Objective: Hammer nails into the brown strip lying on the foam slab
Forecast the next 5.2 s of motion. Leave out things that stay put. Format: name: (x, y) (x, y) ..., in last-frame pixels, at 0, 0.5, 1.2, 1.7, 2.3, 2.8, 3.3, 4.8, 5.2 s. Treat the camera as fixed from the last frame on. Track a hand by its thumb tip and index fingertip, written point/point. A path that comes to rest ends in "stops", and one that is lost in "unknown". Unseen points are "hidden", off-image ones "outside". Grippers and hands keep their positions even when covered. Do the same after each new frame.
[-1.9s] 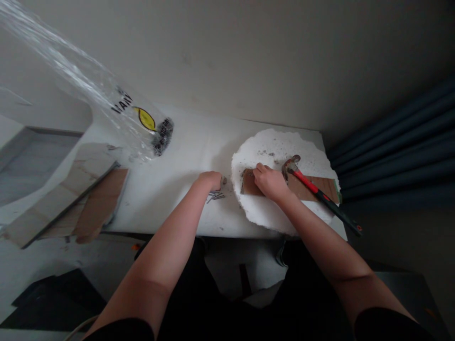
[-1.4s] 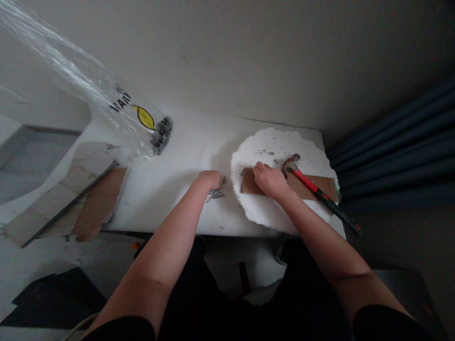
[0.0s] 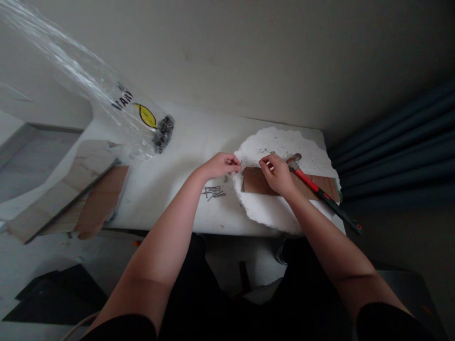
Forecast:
left hand: (240, 169)/(240, 169) (213, 187)/(214, 186) (215, 181)/(213, 176) (217, 183)/(215, 177) stops
right hand: (262, 163)/(259, 167) (259, 174)/(258, 176) stops

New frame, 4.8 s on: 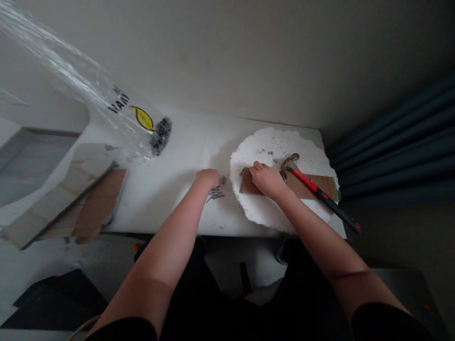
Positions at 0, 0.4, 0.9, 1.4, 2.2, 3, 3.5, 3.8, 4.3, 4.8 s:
left hand: (216, 184)/(215, 180) (217, 184)/(215, 180) (218, 186)/(216, 180) (218, 185)/(215, 180) (250, 173)/(252, 172) (209, 191)/(209, 188) (214, 189)/(211, 182) stops
right hand: (255, 174)/(253, 175) (254, 174)/(252, 175) (254, 173)/(252, 174) (255, 173)/(253, 172) (250, 164)/(254, 171) (258, 171)/(256, 173) (252, 174)/(251, 176) stops

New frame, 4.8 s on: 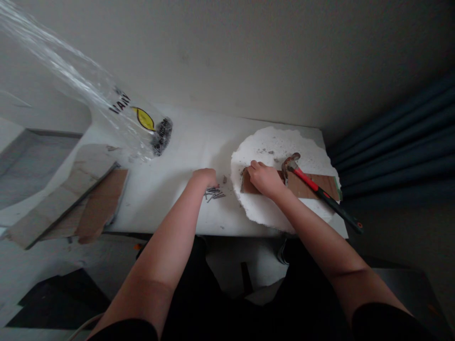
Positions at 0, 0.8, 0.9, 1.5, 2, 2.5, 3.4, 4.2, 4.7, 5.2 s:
thin metal nail: hidden hidden hidden (244, 168) (248, 165) (253, 165) hidden hidden hidden hidden
thin metal nail: hidden hidden hidden hidden hidden hidden hidden hidden (220, 181) (247, 168)
left hand: (218, 188)/(213, 181) (218, 188)/(213, 181) (218, 188)/(213, 181) (243, 175)/(245, 175) (228, 180)/(229, 182) (223, 193)/(215, 192) (220, 193)/(212, 194) (221, 192)/(213, 188) (220, 182)/(213, 177) (246, 176)/(248, 174)
right hand: (252, 173)/(251, 175) (253, 171)/(251, 170) (252, 172)/(252, 172) (246, 168)/(247, 172) (249, 163)/(250, 169) (255, 167)/(252, 168) (250, 173)/(250, 176) (250, 173)/(249, 175) (253, 168)/(251, 168) (249, 167)/(249, 168)

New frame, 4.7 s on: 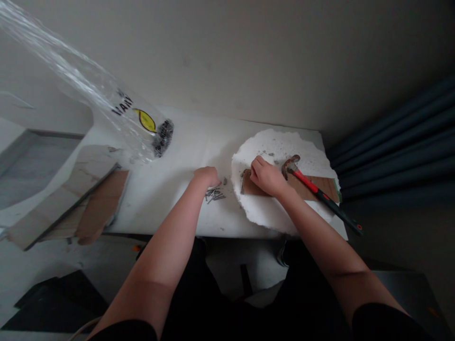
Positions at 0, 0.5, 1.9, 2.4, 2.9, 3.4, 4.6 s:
thin metal nail: (220, 183) (248, 170) (247, 170) hidden hidden hidden hidden
left hand: (221, 184)/(214, 179) (247, 177)/(248, 176) (220, 197)/(219, 196) (222, 196)/(220, 195) stops

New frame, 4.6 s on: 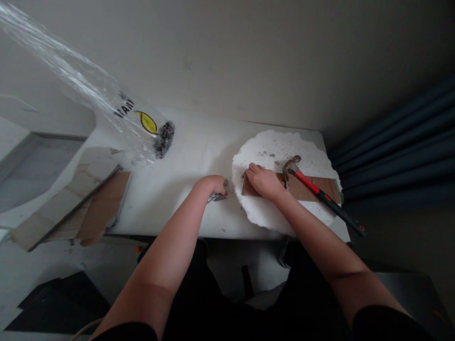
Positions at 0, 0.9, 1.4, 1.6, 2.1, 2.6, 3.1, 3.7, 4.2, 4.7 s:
left hand: (226, 197)/(223, 194) (226, 197)/(222, 195) (227, 197)/(223, 194) (226, 197)/(222, 195) (227, 197)/(223, 194) (227, 197)/(224, 193) (228, 193)/(223, 190) (225, 200)/(218, 195) (228, 185)/(223, 179) (228, 186)/(225, 179)

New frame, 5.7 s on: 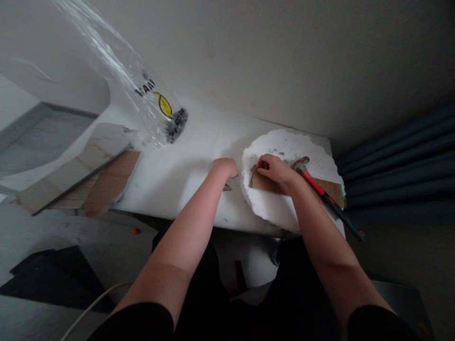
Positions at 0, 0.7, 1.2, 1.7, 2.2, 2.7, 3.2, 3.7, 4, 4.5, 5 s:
left hand: (237, 177)/(234, 172) (260, 163)/(264, 161) (214, 182)/(214, 180) (215, 184)/(213, 181) (214, 183)/(213, 181) (212, 181)/(213, 180) (257, 163)/(256, 160) stops
right hand: (260, 170)/(259, 170) (261, 155)/(263, 161) (311, 175)/(313, 172) (314, 186)/(313, 183) (308, 187)/(313, 183) stops

